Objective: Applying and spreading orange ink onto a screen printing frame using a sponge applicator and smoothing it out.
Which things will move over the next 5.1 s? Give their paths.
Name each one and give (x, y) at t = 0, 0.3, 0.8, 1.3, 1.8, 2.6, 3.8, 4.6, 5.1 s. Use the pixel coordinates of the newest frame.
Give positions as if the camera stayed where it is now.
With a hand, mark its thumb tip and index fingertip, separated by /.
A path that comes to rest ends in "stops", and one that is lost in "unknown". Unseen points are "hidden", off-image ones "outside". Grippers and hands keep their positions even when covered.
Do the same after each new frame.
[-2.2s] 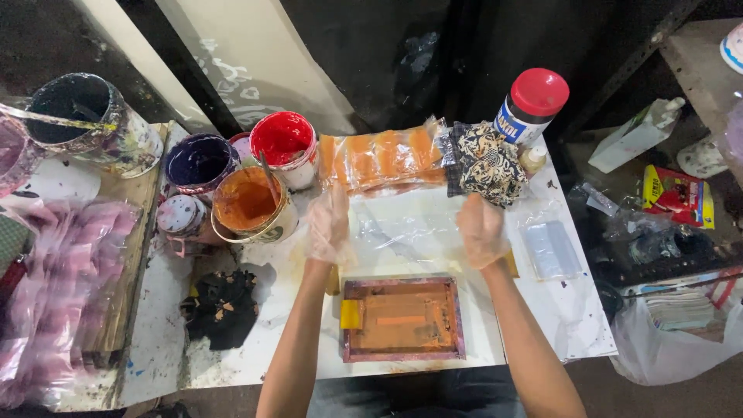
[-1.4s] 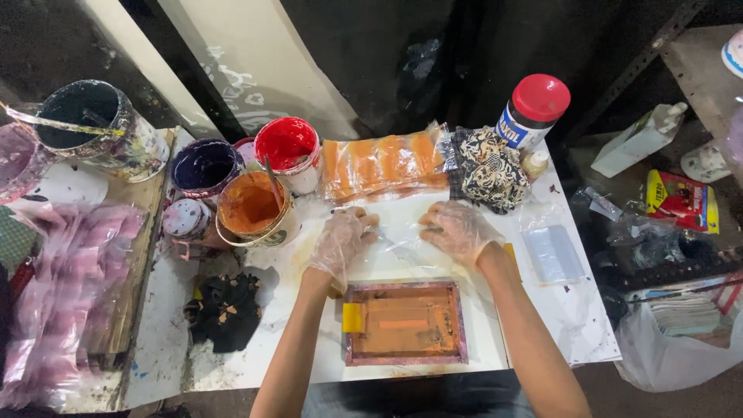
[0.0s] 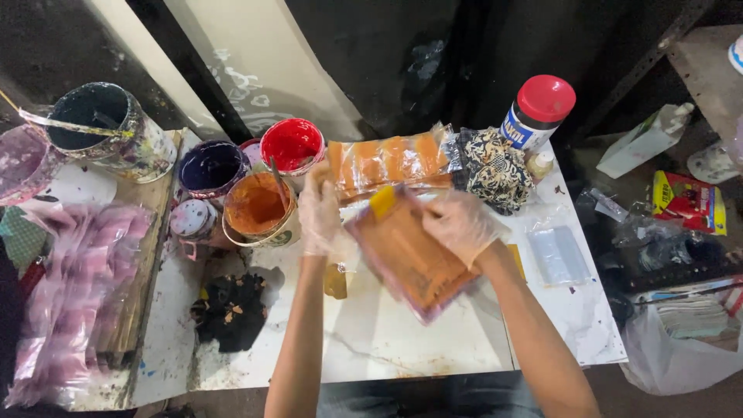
wooden screen printing frame: (412, 252) (407, 214) (411, 227) (421, 222) (435, 170) (382, 240) (389, 193) (401, 224) (404, 234)
yellow squeegee applicator: (383, 202) (401, 161) (410, 175) (424, 179) (470, 129) (389, 191) (384, 163) (395, 191) (405, 177)
left hand: (332, 178)/(333, 164) (380, 196)/(345, 166) (385, 208)/(370, 180) (391, 199)/(379, 175) (398, 142)/(381, 115) (356, 213)/(350, 192) (353, 170)/(341, 148) (379, 190)/(371, 186) (383, 197)/(375, 198)
right hand: (419, 216)/(426, 220) (427, 188)/(430, 193) (433, 178)/(426, 164) (429, 184)/(430, 176) (465, 139)/(473, 130) (394, 192)/(392, 184) (389, 189)/(384, 180) (397, 203)/(394, 189) (411, 178)/(413, 174)

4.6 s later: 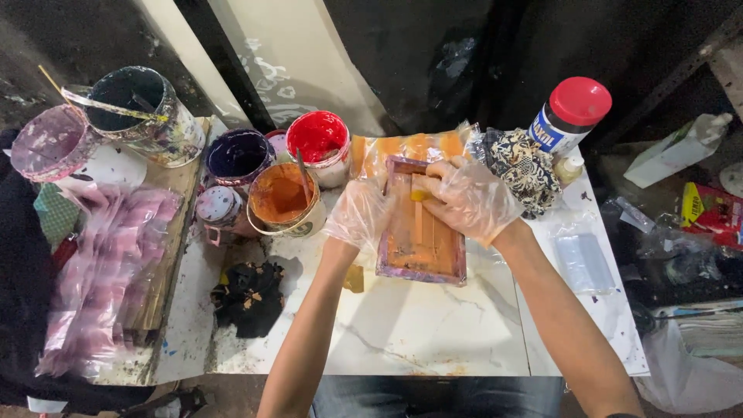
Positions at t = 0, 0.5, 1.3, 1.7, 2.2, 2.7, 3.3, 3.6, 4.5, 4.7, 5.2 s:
wooden screen printing frame: (423, 223) (426, 232) (436, 220) (403, 218) (414, 235) (435, 215) (393, 249) (374, 252) (363, 247) stops
yellow squeegee applicator: (419, 189) (431, 175) (442, 164) (401, 167) (415, 183) (450, 162) (400, 197) (383, 204) (371, 209) stops
left hand: (402, 187)/(394, 183) (407, 194)/(398, 195) (416, 183)/(406, 178) (371, 193)/(365, 175) (385, 209)/(377, 184) (417, 182)/(408, 157) (363, 229)/(354, 209) (345, 237)/(337, 217) (341, 219)/(331, 207) (342, 223)/(332, 213) (344, 222)/(338, 210)
right hand: (421, 201)/(418, 187) (437, 177)/(438, 173) (451, 160)/(454, 155) (470, 169)/(463, 162) (422, 181)/(423, 176) (458, 166)/(459, 162) (411, 199)/(411, 192) (393, 206)/(393, 200) (380, 209)/(379, 204) stops

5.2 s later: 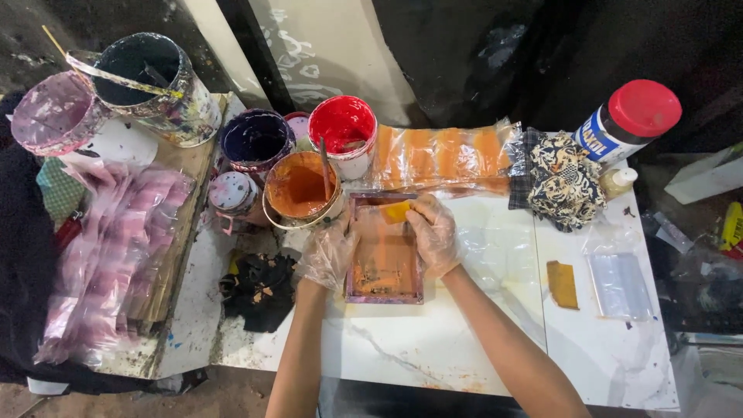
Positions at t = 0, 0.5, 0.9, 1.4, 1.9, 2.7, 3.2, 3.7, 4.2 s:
yellow squeegee applicator: (396, 211) (397, 212) (399, 211) (398, 211) (395, 213) (377, 221) (381, 250) (380, 231) (382, 230)
left hand: (364, 222)/(358, 207) (365, 224)/(356, 206) (360, 227)/(353, 211) (361, 228)/(356, 214) (361, 232)/(355, 229) (361, 226)/(357, 213) (360, 232)/(357, 221) (357, 234)/(355, 226) (356, 233)/(356, 219)
right hand: (405, 211)/(403, 209) (409, 212)/(406, 209) (411, 212)/(408, 206) (409, 211)/(407, 206) (407, 213)/(405, 206) (386, 226)/(384, 233) (385, 250)/(382, 256) (380, 232)/(380, 235) (378, 227)/(384, 235)

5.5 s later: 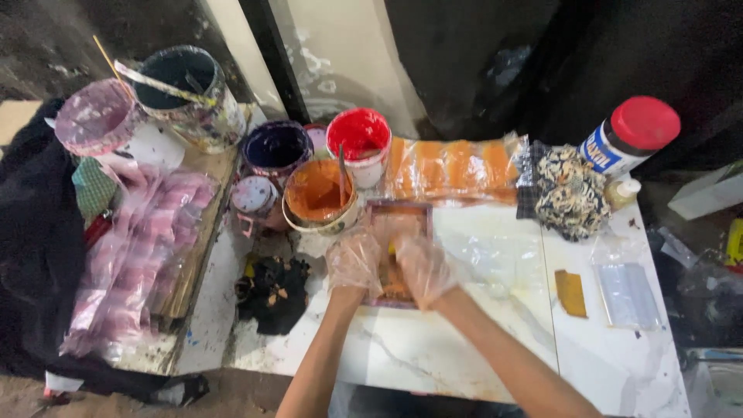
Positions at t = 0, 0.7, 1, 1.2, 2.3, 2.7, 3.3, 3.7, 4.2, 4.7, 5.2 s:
yellow squeegee applicator: (392, 248) (392, 222) (395, 256) (393, 279) (395, 249) (387, 223) (394, 265) (393, 217) (388, 288) (391, 217) (389, 281)
right hand: (399, 242)/(402, 242) (400, 226)/(397, 225) (402, 261)/(396, 264) (405, 275)/(398, 283) (396, 258)/(395, 252) (402, 228)/(395, 227) (395, 261)/(396, 263) (392, 228)/(387, 229) (396, 289)/(394, 291) (405, 225)/(397, 224) (406, 283)/(396, 280)

